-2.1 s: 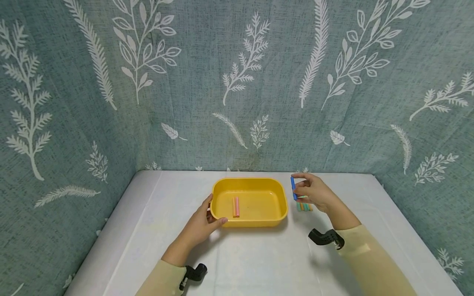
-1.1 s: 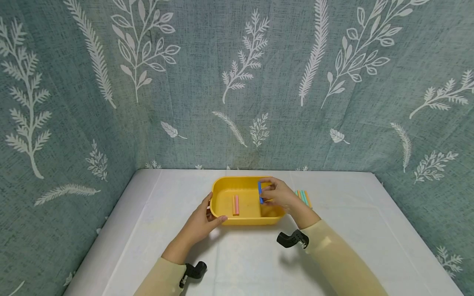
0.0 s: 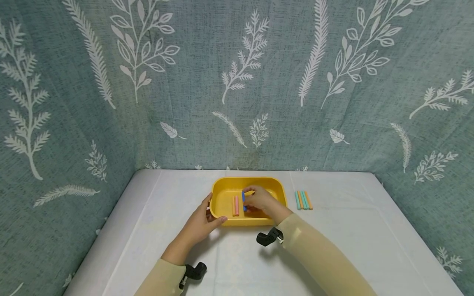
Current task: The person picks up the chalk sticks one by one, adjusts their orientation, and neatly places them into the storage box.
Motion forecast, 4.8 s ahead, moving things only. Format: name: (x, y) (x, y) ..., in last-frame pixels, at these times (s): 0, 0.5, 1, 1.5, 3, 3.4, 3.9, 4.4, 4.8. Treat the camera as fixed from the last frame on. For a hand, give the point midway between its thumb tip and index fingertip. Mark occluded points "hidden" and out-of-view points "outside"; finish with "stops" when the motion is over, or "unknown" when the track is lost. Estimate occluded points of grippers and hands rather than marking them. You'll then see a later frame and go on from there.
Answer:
right hand: (236, 198) (234, 201) (234, 202) (234, 201) (255, 188) (267, 185) (281, 186) (296, 187) (302, 191)

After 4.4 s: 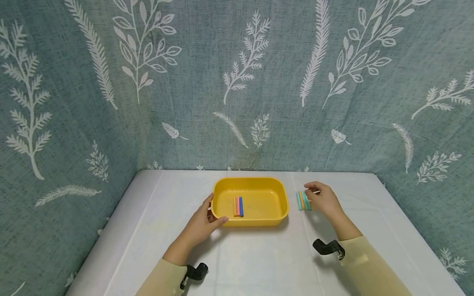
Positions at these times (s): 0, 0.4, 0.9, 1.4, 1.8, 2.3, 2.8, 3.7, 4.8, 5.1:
orange chalk stick: (310, 201) (310, 201) (310, 201) (312, 202) (311, 202) (312, 202) (315, 203) (314, 197) (281, 189) (272, 188)
right hand: (298, 187) (304, 191) (302, 194) (301, 195) (301, 196) (303, 198) (307, 197) (306, 190) (274, 182) (266, 182)

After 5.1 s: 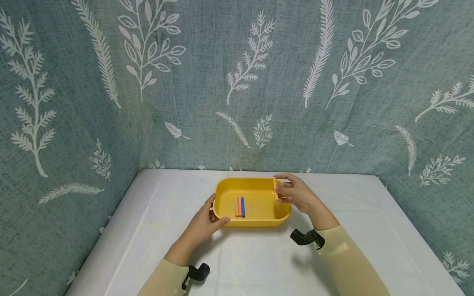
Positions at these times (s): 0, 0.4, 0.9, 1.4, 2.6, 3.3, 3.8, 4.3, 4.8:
orange chalk stick: (275, 188) (263, 190) (253, 199) (249, 204) (246, 207) stops
right hand: (268, 182) (256, 186) (245, 194) (241, 199) (239, 201) (239, 201) (241, 198) (249, 193) (262, 190)

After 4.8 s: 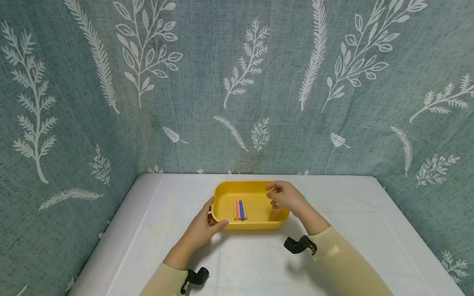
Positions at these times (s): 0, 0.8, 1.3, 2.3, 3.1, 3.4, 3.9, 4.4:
right hand: (260, 192) (276, 191) (289, 190) (301, 195) (299, 197) (298, 198) (301, 199) (305, 199)

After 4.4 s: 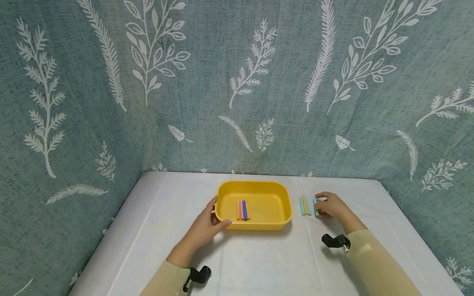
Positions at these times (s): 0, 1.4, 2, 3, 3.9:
mint green chalk stick: (316, 206) (317, 201) (307, 195) (275, 193) (257, 203)
right hand: (308, 201) (309, 195) (299, 188) (268, 188) (248, 198)

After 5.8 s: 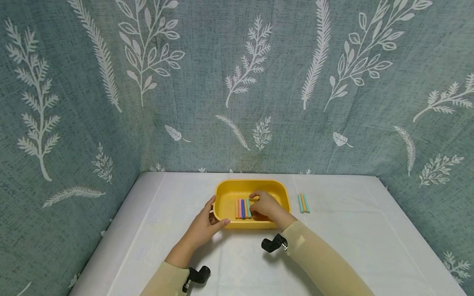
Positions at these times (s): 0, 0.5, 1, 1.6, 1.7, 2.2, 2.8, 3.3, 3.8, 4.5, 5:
right hand: (243, 203) (247, 200) (252, 198) (265, 194) (267, 193) (277, 192) (290, 194) (299, 195) stops

